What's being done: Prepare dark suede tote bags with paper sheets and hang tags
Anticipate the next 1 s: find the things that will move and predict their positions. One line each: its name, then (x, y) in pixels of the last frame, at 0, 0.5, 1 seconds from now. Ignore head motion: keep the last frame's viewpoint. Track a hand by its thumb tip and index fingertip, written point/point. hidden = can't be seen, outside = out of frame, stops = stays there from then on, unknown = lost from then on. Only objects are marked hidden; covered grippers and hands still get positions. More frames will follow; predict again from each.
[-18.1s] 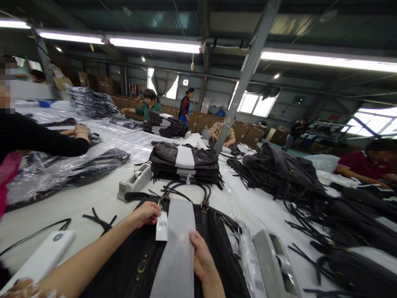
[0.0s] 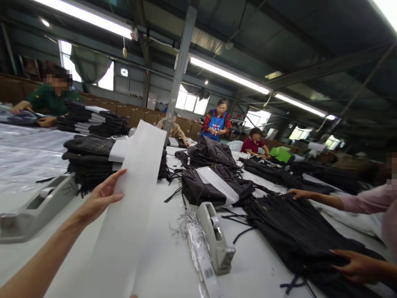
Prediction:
long white paper sheet: (129, 215) (124, 236) (117, 265)
left hand: (123, 194)/(124, 170) (120, 205)/(123, 193) outside

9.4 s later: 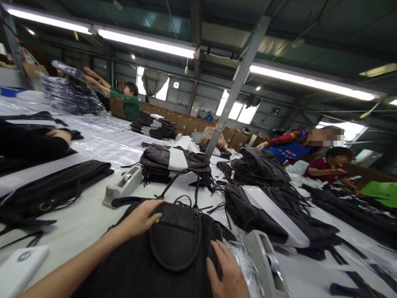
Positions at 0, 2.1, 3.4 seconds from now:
dark suede tote bag: (163, 255) (176, 244) (173, 237)
left hand: (159, 214)/(163, 203) (227, 246)/(220, 240) (218, 243)/(211, 244)
right hand: (209, 259)/(209, 242) (221, 281)/(216, 270) unknown

